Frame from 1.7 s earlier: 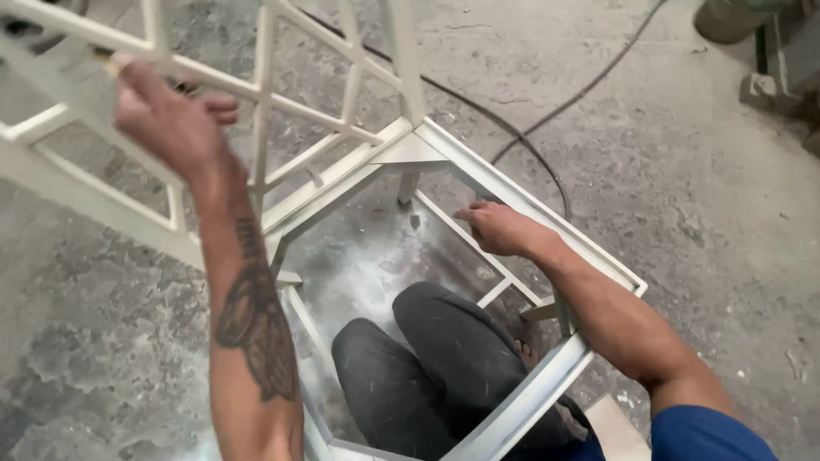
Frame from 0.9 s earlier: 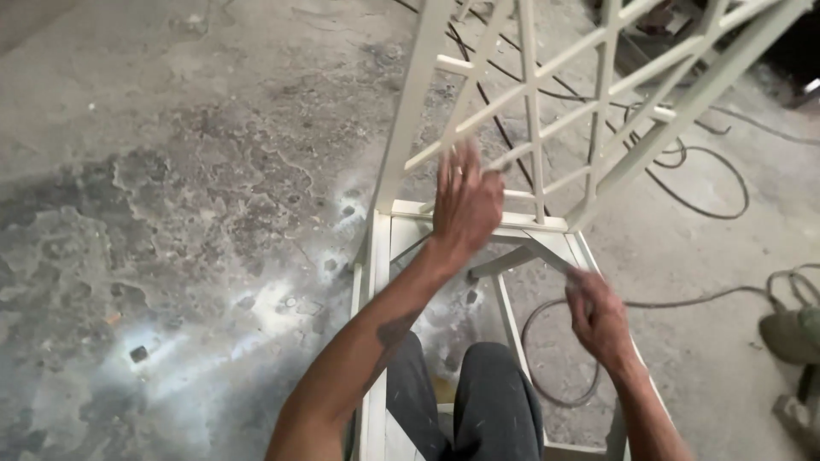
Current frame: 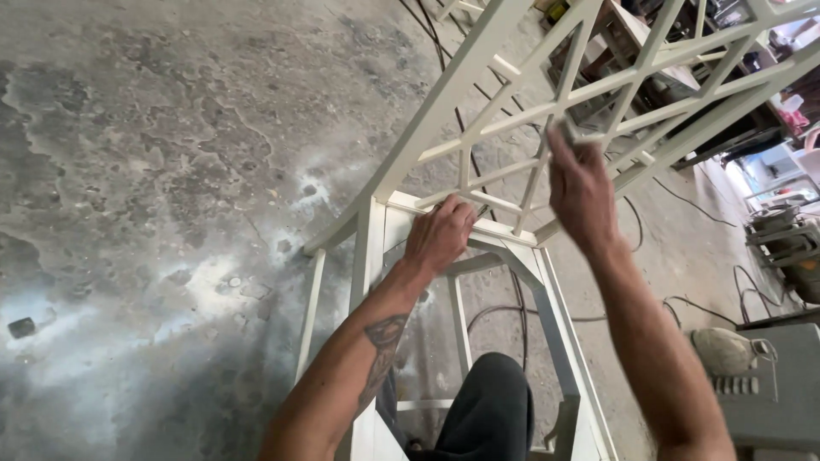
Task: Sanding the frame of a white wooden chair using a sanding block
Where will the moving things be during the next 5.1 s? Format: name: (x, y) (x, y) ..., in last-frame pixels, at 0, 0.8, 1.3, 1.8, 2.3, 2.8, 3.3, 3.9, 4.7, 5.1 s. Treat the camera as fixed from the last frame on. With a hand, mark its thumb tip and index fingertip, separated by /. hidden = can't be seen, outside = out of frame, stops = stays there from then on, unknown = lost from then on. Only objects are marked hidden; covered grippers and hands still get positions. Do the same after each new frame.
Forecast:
dark sanding block: (564, 131) (541, 120) (476, 210) (513, 147) (499, 127) (497, 134) (503, 129) (492, 124) (502, 130) (496, 214)
left hand: (477, 220)/(469, 219) (468, 224)/(462, 225) (468, 195)/(471, 194) (464, 199)/(456, 210) (461, 205)/(454, 212) (457, 206)/(451, 215) (457, 207)/(448, 217) (458, 208)/(447, 218) (459, 203)/(449, 214) (513, 147)/(504, 126)
right hand: (550, 163)/(541, 133) (514, 148)/(511, 114) (474, 221)/(485, 194) (509, 154)/(513, 174) (500, 133)/(495, 144) (497, 140)/(496, 156) (503, 137)/(500, 152) (502, 127)/(495, 138) (506, 157)/(496, 163) (505, 222)/(496, 225)

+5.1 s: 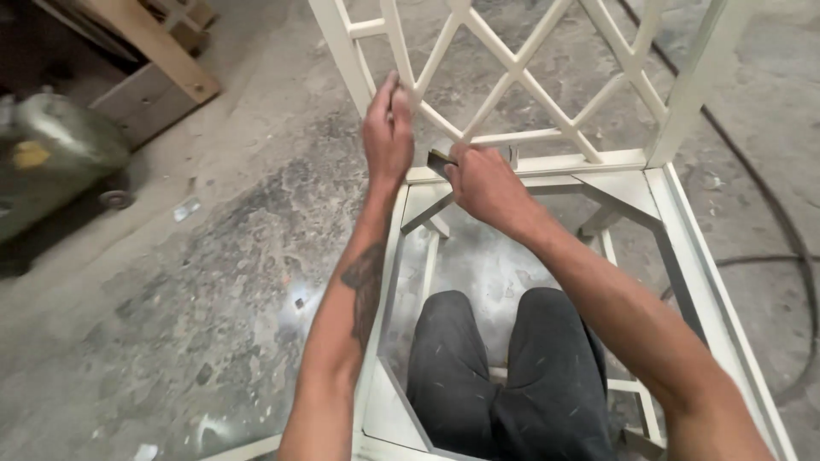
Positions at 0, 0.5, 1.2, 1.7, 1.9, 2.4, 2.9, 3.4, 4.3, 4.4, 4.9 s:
dark sanding block: (439, 163) (456, 153) (443, 158) (408, 93) (406, 72) (392, 29) (412, 130) (387, 56) (349, 51) (348, 53) (352, 61)
left hand: (398, 97)/(398, 78) (422, 73)/(408, 87) (442, 148)/(428, 159) (422, 79)/(402, 87) (424, 57)/(396, 72) (414, 17)/(390, 21) (398, 119)/(412, 123) (408, 202)/(391, 193) stops
right hand: (448, 168)/(456, 171) (455, 165)/(456, 160) (446, 164)/(444, 167) (441, 170)/(434, 179) (434, 183)/(428, 195) (432, 200)/(427, 213) (415, 137)/(412, 131) (388, 60)/(386, 66) (345, 44)/(352, 50) stops

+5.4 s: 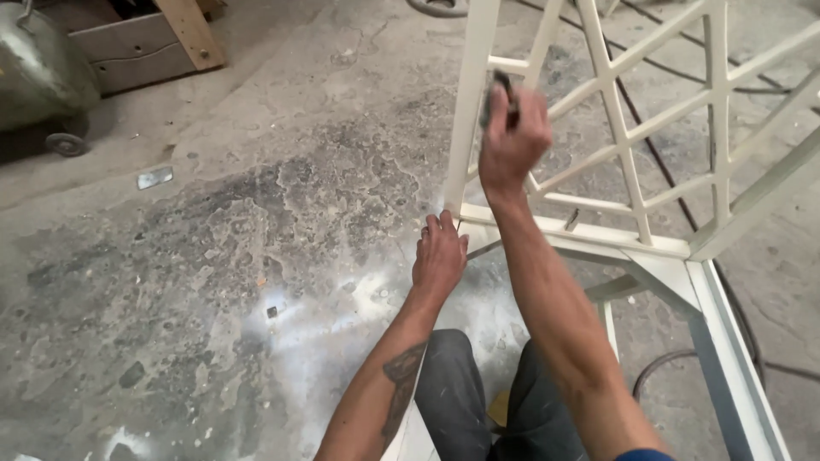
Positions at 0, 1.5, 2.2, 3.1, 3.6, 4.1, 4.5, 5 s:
dark sanding block: (501, 97) (499, 106) (490, 114) (501, 56) (491, 37) (503, 17) (490, 33) outside
left hand: (465, 240)/(447, 219) (470, 241)/(454, 219) (470, 241)/(450, 219) (508, 63)/(509, 60) (488, 51)/(481, 28) (489, 37)/(486, 26) (485, 52)/(474, 33) outside/(526, 3)
right hand: (494, 90)/(495, 100) (497, 93)/(500, 101) (487, 105)/(492, 110) (706, 159)/(680, 169) (751, 132)/(749, 184) (721, 133)/(718, 175) (728, 135)/(732, 174) (729, 136)/(733, 179)

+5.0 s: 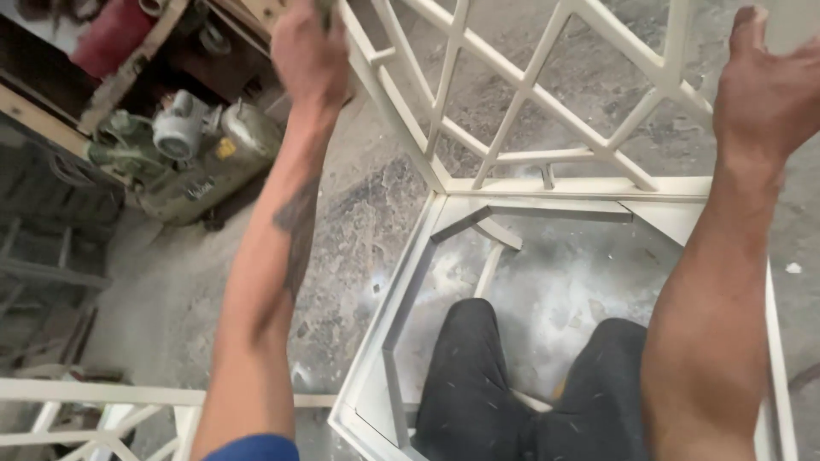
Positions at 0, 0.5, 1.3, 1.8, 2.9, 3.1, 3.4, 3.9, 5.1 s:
dark sanding block: (323, 13) (323, 55) (353, 28) (361, 24) (358, 32) (355, 39) (356, 44) (351, 59) (296, 132)
left hand: (321, 18)/(324, 23) (333, 39)/(321, 51) (364, 51)/(350, 44) (362, 49)/(354, 19) (368, 40)/(351, 39) (367, 43)/(356, 40) (365, 43)/(346, 48) (357, 58)/(344, 56) (310, 127)/(304, 136)
right hand: (758, 1)/(785, 62) outside/(789, 49) (752, 1)/(764, 68) outside/(771, 70) outside/(781, 63) outside/(773, 67) (762, 4)/(760, 58) outside/(757, 67) (768, 9)/(771, 36)

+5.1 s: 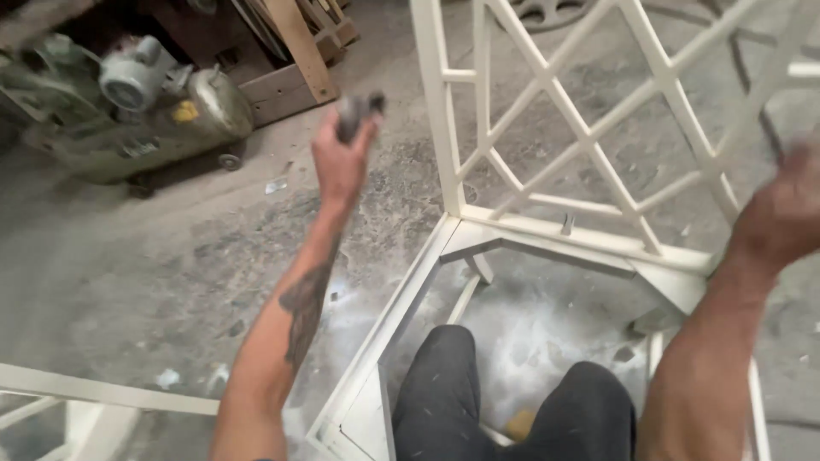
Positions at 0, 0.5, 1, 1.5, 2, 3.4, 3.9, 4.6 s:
dark sanding block: (359, 114) (397, 222) (398, 187) (425, 193) (431, 186) (448, 90) (466, 217) (481, 222)
left hand: (376, 114)/(363, 121) (411, 222)/(401, 225) (396, 178)/(402, 190) (421, 183)/(418, 194) (414, 169)/(420, 169) (452, 234)/(446, 217) (459, 236)/(449, 219) (464, 226)/(454, 227)
right hand: (790, 133)/(782, 154) (439, 120)/(436, 70) (414, 176)/(410, 180) (418, 210)/(428, 185) (430, 174)/(433, 176) (443, 81)/(448, 92) (463, 154)/(462, 136) (487, 212)/(498, 200)

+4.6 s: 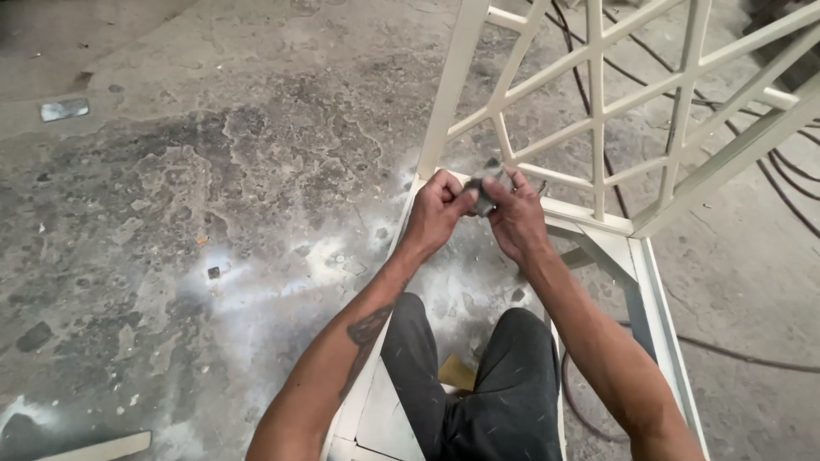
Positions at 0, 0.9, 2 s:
dark sanding block: (487, 192) (507, 182) (514, 107)
left hand: (477, 196)/(461, 197) (490, 191)/(483, 204) (473, 201)/(458, 216)
right hand: (489, 181)/(497, 168) (498, 175)/(502, 181) (496, 97)/(500, 118)

